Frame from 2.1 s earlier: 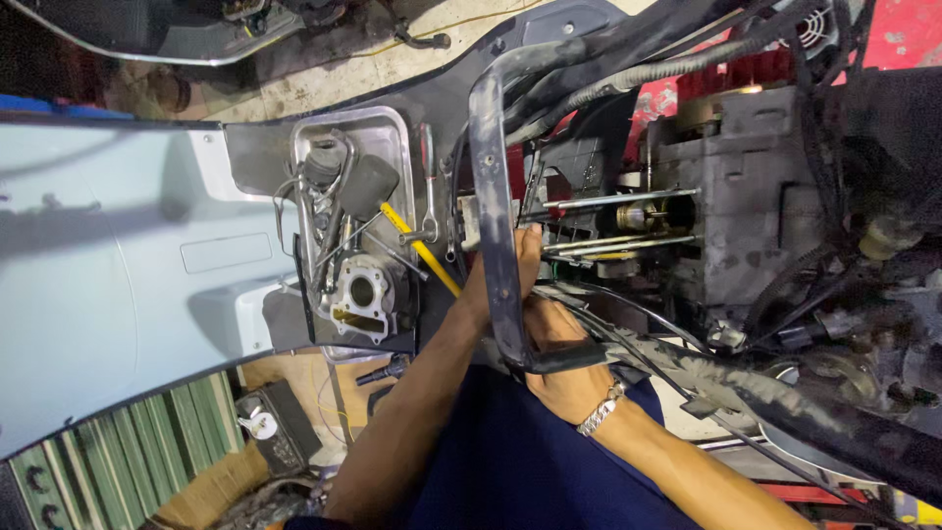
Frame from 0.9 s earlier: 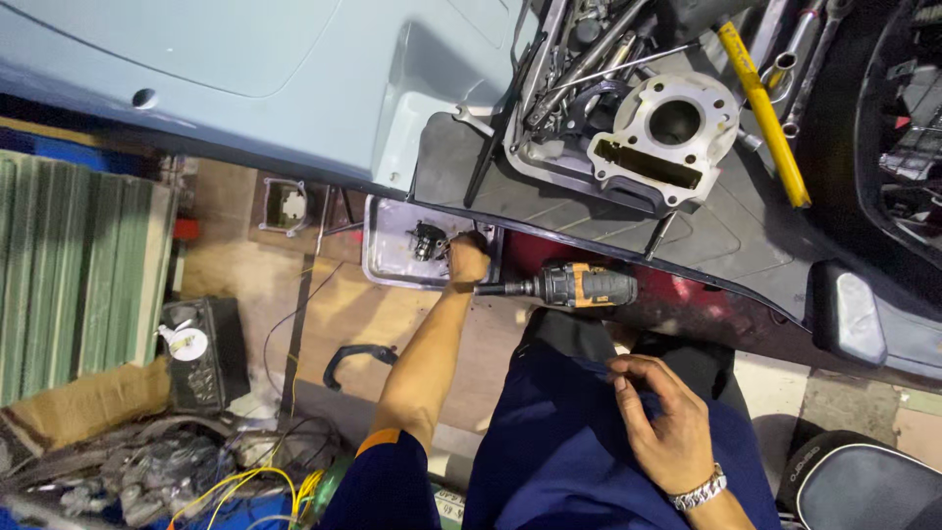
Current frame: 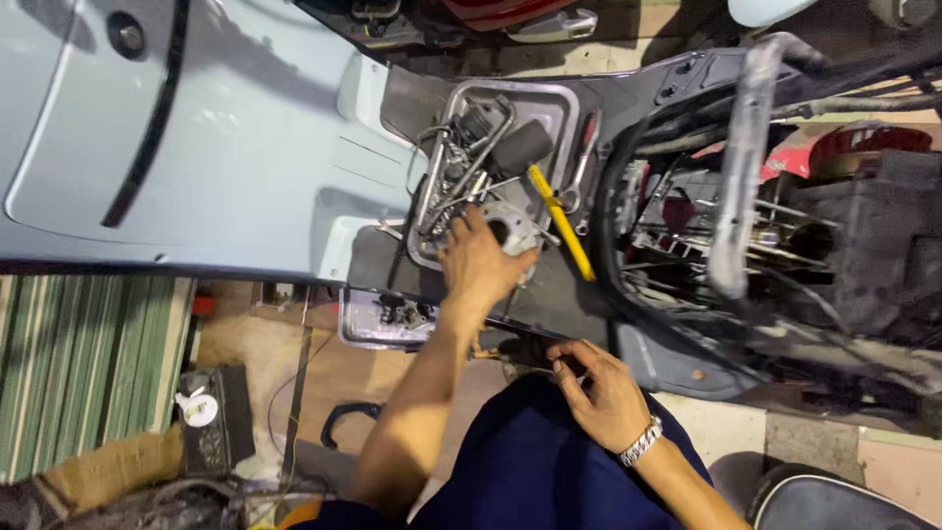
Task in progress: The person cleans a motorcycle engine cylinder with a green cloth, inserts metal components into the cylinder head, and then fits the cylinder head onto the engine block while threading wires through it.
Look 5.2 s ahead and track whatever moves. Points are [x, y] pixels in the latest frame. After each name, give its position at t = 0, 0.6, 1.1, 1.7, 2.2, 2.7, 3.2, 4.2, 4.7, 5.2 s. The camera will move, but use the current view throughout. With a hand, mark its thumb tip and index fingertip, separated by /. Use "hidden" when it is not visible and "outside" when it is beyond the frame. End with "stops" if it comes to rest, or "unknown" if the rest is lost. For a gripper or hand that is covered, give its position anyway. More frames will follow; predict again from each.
silver finned engine cylinder: [503, 238] [510, 246] [598, 238] [579, 242] [568, 251] [509, 273] [458, 392] [499, 408] [535, 443] [550, 497]
green cloth: hidden hidden hidden hidden hidden hidden hidden [608, 423] [573, 450] [591, 480]
left hand: [538, 257]/[468, 204] [469, 237]/[501, 229] [565, 221]/[596, 218] [538, 221]/[572, 218] [525, 237]/[565, 229] [466, 260]/[518, 239] [406, 395]/[451, 360] [468, 392]/[513, 392] [514, 418]/[552, 416] [545, 528]/[555, 423]
right hand: [561, 367]/[559, 357] [617, 351]/[611, 339] [648, 335]/[641, 320] [633, 325]/[626, 308] [623, 314]/[628, 271] [595, 352]/[588, 330] [584, 385]/[587, 368] [674, 425]/[674, 431] [587, 491]/[595, 455] [575, 505]/[573, 485]

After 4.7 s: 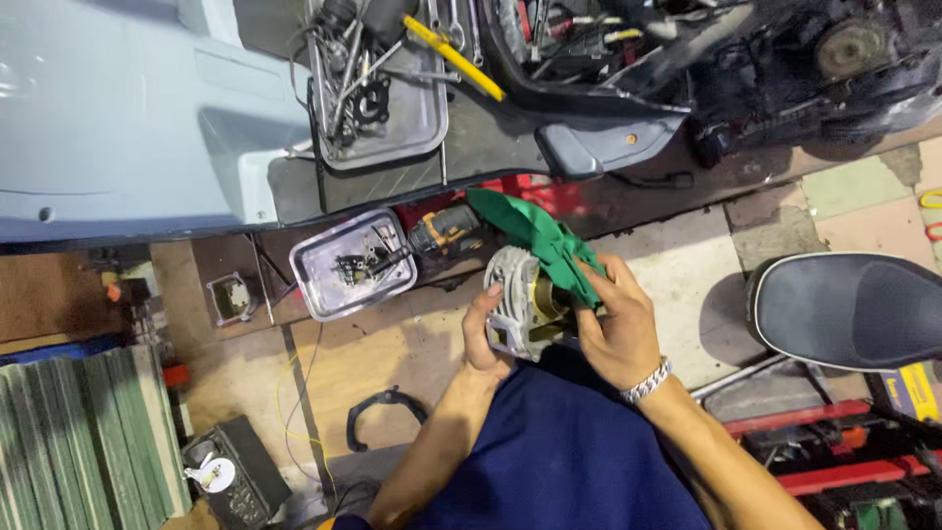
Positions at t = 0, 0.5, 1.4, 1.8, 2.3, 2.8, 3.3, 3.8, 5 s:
silver finned engine cylinder: [524, 302] [545, 304] [516, 332] [510, 305] [522, 273] [512, 249] [503, 207] [521, 166] [487, 126]
green cloth: [545, 243] [579, 273] [576, 273] [572, 285] [620, 281] [583, 218] [545, 155] [509, 92] hidden
left hand: [492, 286]/[529, 272] [550, 326]/[521, 240] [477, 319]/[520, 298] [473, 296]/[512, 274] [467, 268]/[526, 234] [452, 243]/[507, 220] [452, 191]/[490, 184] [466, 155]/[501, 143] [436, 127]/[466, 108]
right hand: [585, 298]/[574, 255] [581, 322]/[572, 309] [613, 291]/[618, 270] [580, 319]/[564, 300] [627, 255]/[613, 259] [521, 207]/[515, 213] [683, 205]/[672, 207] [659, 150]/[648, 147] [581, 135]/[566, 100]

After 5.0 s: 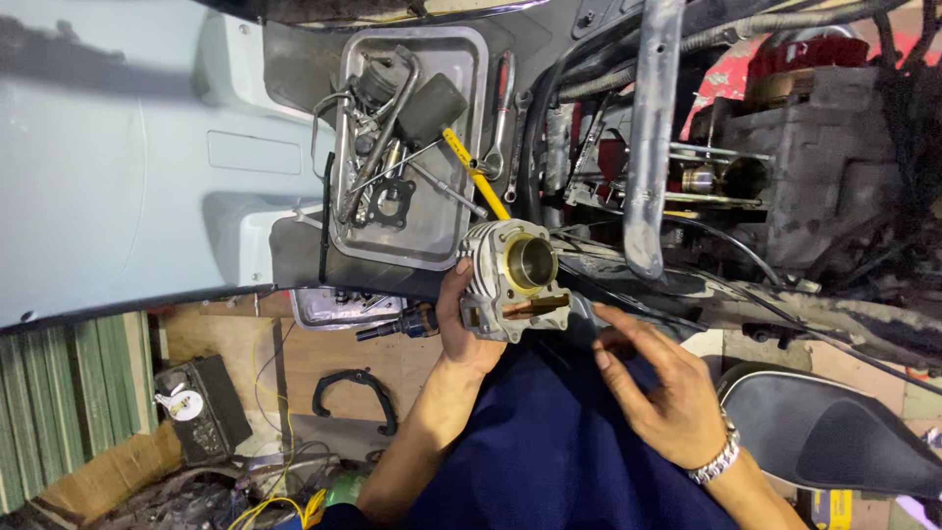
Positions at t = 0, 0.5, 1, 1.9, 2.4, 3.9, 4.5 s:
silver finned engine cylinder: [515, 278] [480, 324] [460, 344] [449, 327] [450, 338] [361, 406] [360, 396]
left hand: [463, 265]/[500, 245] [438, 319]/[476, 298] [418, 345]/[451, 322] [395, 323]/[439, 293] [398, 331]/[440, 300] [316, 411]/[346, 381] [314, 397]/[349, 370]
right hand: [603, 357]/[601, 312] [539, 378]/[513, 319] [518, 397]/[487, 331] [507, 378]/[476, 317] [511, 389]/[482, 340] [455, 202]/[455, 183] [440, 199]/[437, 176]

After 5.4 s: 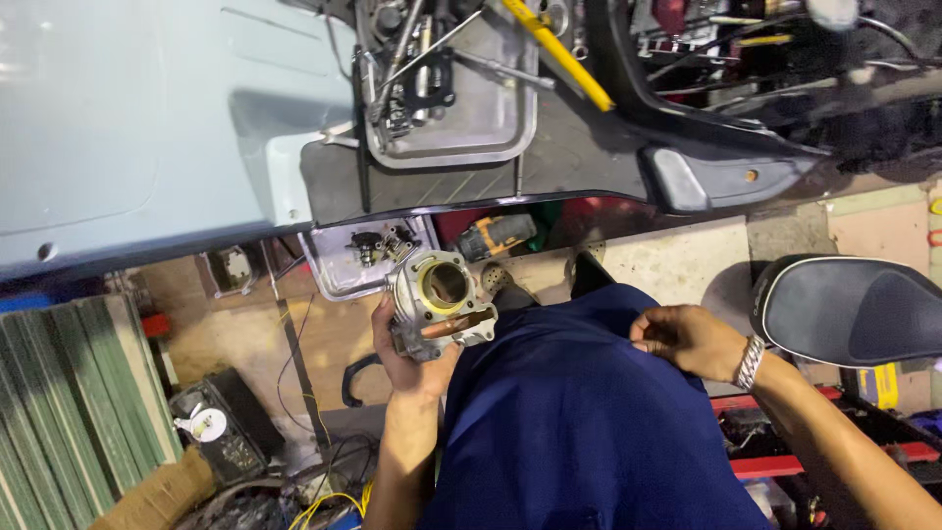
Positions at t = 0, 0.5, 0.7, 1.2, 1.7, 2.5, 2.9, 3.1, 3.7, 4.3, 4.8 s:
silver finned engine cylinder: [440, 302] [464, 302] [483, 296] [557, 278] [605, 280] [629, 227] [621, 229] [623, 231] [631, 236] [619, 228] [612, 201]
small metal dowel pin: hidden hidden hidden hidden [730, 258] [733, 238] [735, 238] [730, 239] [728, 247] [704, 238] [704, 206]
left hand: [385, 299]/[426, 270] [406, 295]/[441, 266] [423, 289]/[462, 260] [491, 273]/[533, 242] [534, 264]/[580, 232] [554, 198]/[610, 175] [551, 204]/[592, 184] [551, 204]/[599, 186] [562, 209]/[611, 186] [557, 208]/[606, 187] [553, 175]/[604, 157]
right hand: [641, 351]/[637, 344] [646, 294]/[643, 296] [676, 265]/[672, 272] [707, 269]/[691, 271] [756, 261]/[731, 251] [745, 256]/[759, 224] [746, 256]/[760, 222] [742, 257]/[752, 226] [738, 264]/[746, 235] [716, 247]/[718, 226] [707, 226]/[724, 191]

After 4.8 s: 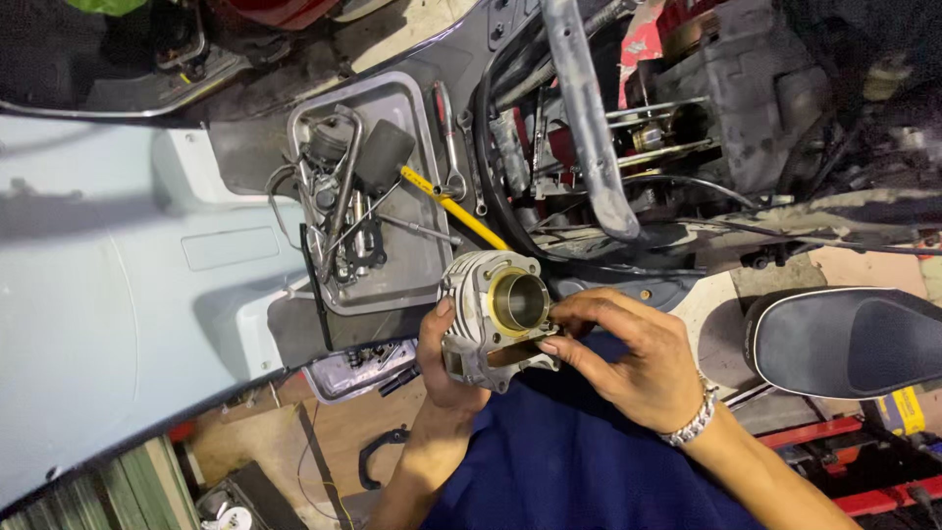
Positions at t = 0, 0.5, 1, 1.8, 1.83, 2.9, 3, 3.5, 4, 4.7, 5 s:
silver finned engine cylinder: [497, 317] [519, 300] [514, 295] [517, 290] [516, 290] [474, 311] [452, 331] [396, 428] [394, 498] [378, 480] [463, 311]
small metal dowel pin: [548, 330] hidden hidden hidden hidden [530, 292] [508, 284] hidden hidden hidden hidden
left hand: [444, 305]/[487, 280] [487, 287]/[511, 274] [485, 284]/[508, 277] [487, 280]/[511, 265] [487, 280]/[510, 266] [424, 307]/[451, 280] [403, 337]/[422, 308] [349, 455]/[362, 422] outside/[362, 496] [339, 509]/[350, 473] [424, 307]/[443, 293]
right hand: [552, 345]/[560, 317] [571, 306]/[570, 290] [568, 293]/[564, 284] [566, 292]/[559, 278] [566, 292]/[559, 278] [537, 301]/[530, 285] [518, 289]/[514, 276] [432, 375]/[432, 370] [408, 388]/[404, 390] [480, 473]/[481, 467] [638, 472]/[609, 456]

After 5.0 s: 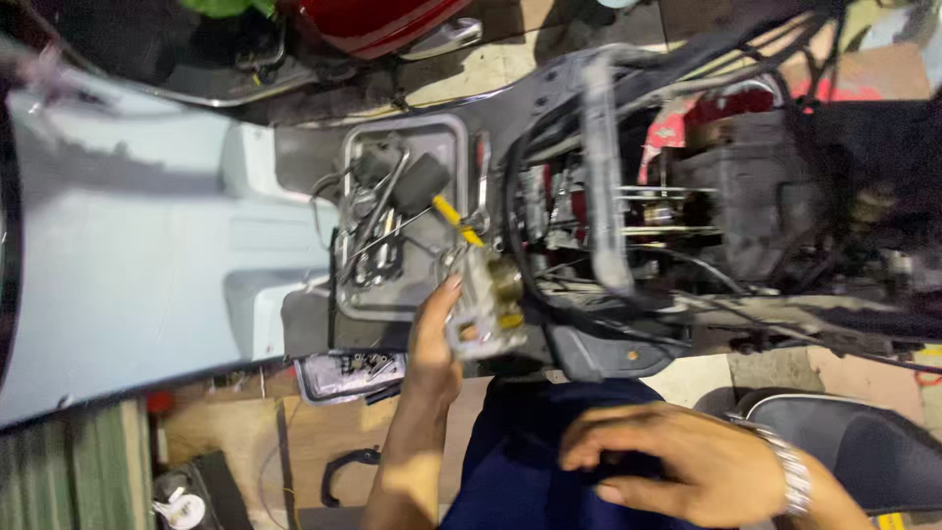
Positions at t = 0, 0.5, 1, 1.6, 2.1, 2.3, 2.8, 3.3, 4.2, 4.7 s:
silver finned engine cylinder: [483, 302] [612, 178] [627, 180] [609, 188] [615, 188] [609, 193] [610, 181] [596, 198] [636, 188] [630, 189]
left hand: [448, 287]/[469, 280] [594, 167]/[603, 169] [624, 159]/[632, 168] [615, 170]/[614, 176] [622, 175]/[611, 177] [614, 175]/[600, 169] [599, 156]/[615, 155] [584, 175]/[585, 172] [643, 170]/[635, 167] [638, 178]/[621, 162]
right hand: [601, 495]/[578, 473] [804, 410]/[794, 385] [756, 222]/[751, 201] [727, 228]/[723, 203] [722, 225]/[715, 208] [725, 222]/[715, 208] [722, 246]/[707, 223] [707, 266]/[683, 258] [703, 265]/[681, 253] [705, 263]/[683, 249]

